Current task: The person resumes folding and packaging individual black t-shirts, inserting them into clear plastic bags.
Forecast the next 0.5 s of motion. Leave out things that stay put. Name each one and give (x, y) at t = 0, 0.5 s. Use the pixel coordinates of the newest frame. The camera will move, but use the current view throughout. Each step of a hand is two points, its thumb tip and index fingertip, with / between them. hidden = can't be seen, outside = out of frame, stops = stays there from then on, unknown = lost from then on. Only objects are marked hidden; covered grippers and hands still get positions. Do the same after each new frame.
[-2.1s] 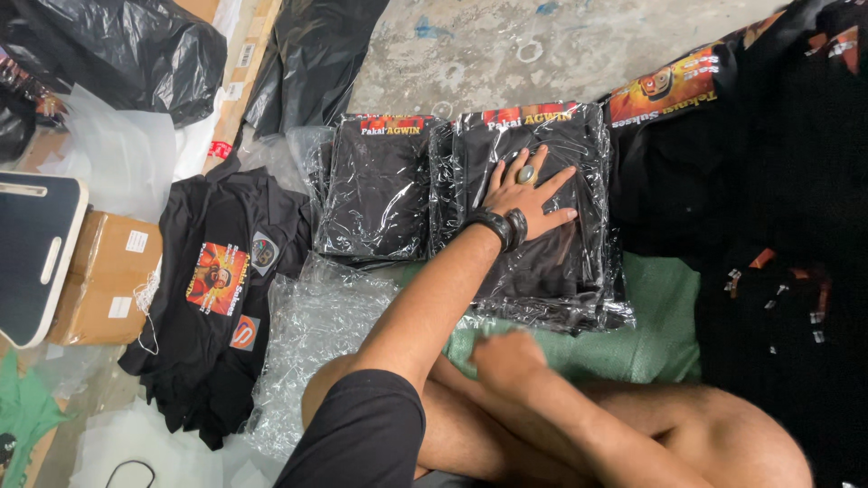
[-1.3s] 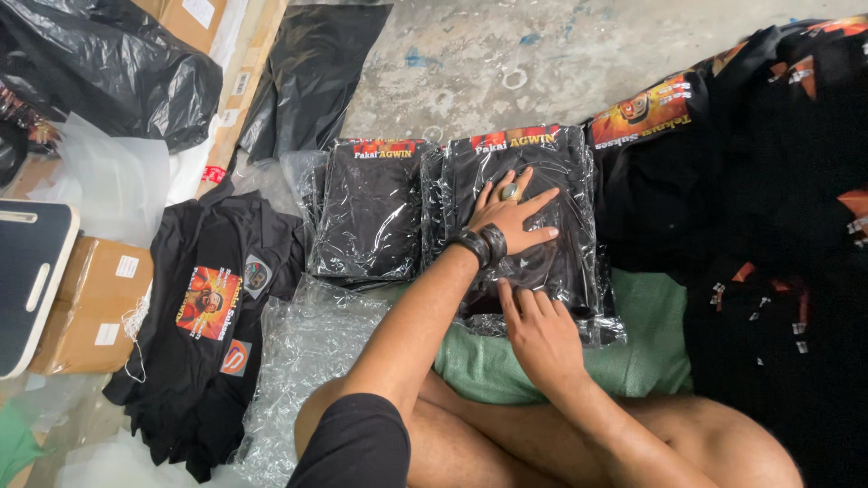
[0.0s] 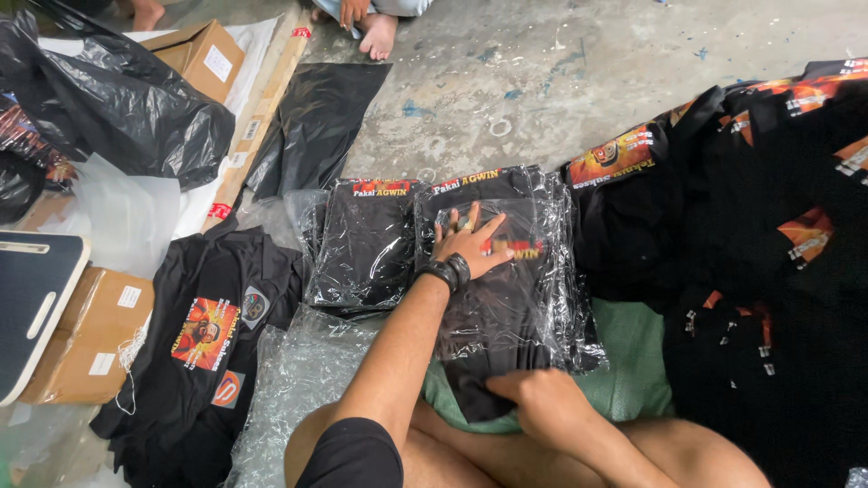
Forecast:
black printed t-shirt: (499, 329) (565, 401)
left hand: (514, 260)/(505, 223) (497, 270)/(484, 221)
right hand: (528, 416)/(490, 397) (642, 347)/(646, 331)

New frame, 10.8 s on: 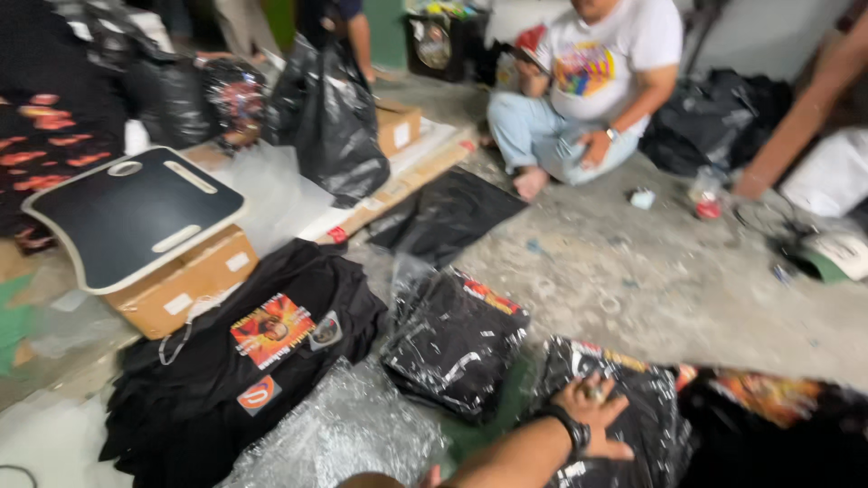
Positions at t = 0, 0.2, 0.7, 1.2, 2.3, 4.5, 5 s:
black printed t-shirt: (608, 423) (608, 423) (608, 423) (608, 423) outside hidden hidden
clear plastic bag: (608, 427) (608, 427) (608, 427) (608, 427) (620, 471) (561, 383) (381, 413)
left hand: (635, 457)/(627, 400) (639, 463)/(628, 407) (634, 458)/(628, 401) (640, 460)/(634, 403) (652, 430)/(643, 380) (502, 411)/(498, 402) (311, 416)/(329, 394)

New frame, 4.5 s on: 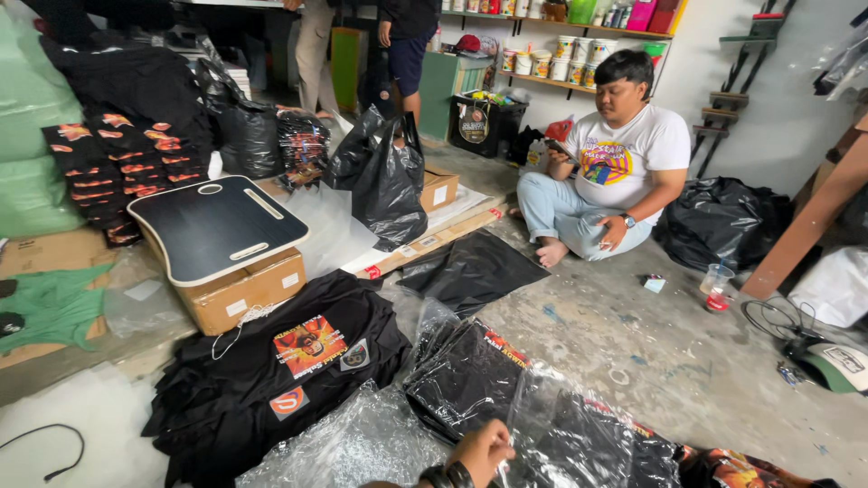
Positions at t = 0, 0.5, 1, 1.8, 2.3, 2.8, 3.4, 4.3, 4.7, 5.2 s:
clear plastic bag: (570, 436) (401, 435) (391, 461) stops
left hand: (512, 456)/(508, 448) (336, 427)/(356, 412) (323, 472)/(340, 445) outside outside outside outside outside outside outside/(636, 460)

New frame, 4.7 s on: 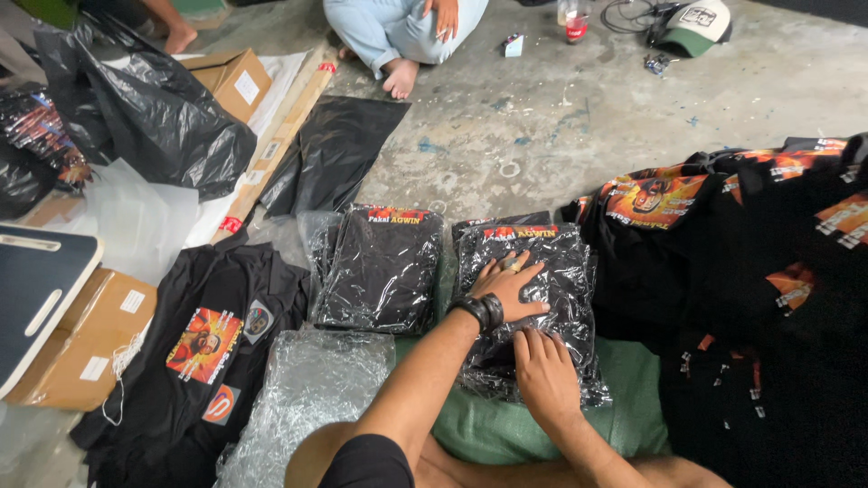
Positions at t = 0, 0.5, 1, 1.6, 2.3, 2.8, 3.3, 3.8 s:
black printed t-shirt: (526, 304) (530, 304) (533, 480) (663, 240) (627, 242) stops
clear plastic bag: (528, 310) (529, 311) (520, 318) (513, 310) (512, 296) (500, 303) (339, 316) (327, 407)
left hand: (550, 314)/(546, 270) (534, 278)/(522, 242) (521, 286)/(509, 250) (470, 332)/(463, 299) (443, 353)/(440, 362) (446, 341)/(432, 343) (257, 379)/(248, 385) (265, 463)/(248, 460)
right hand: (527, 360)/(521, 341) (526, 363)/(520, 365) outside/(497, 487) (657, 321)/(681, 321) (574, 367)/(577, 369) (559, 351)/(597, 344) (541, 340)/(576, 337) (547, 336)/(545, 322)

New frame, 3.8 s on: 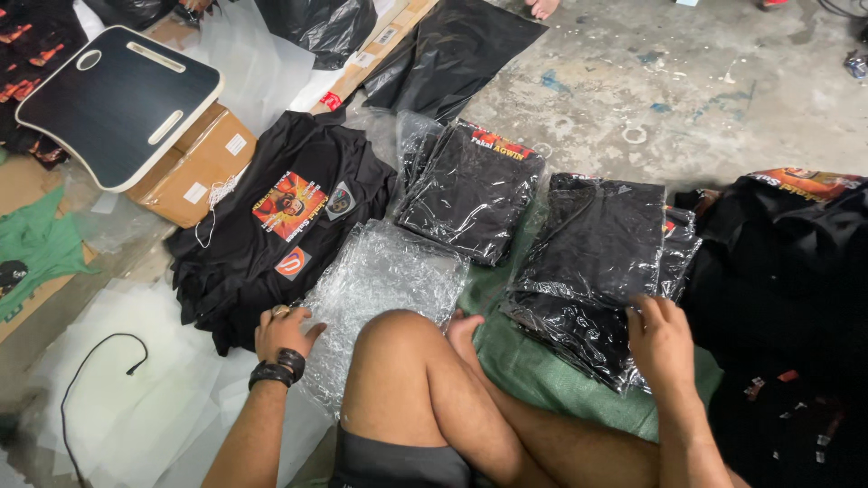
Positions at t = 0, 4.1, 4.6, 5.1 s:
black printed t-shirt: hidden (580, 231) (580, 231) outside
clear plastic bag: hidden (579, 232) (579, 232) (582, 288)

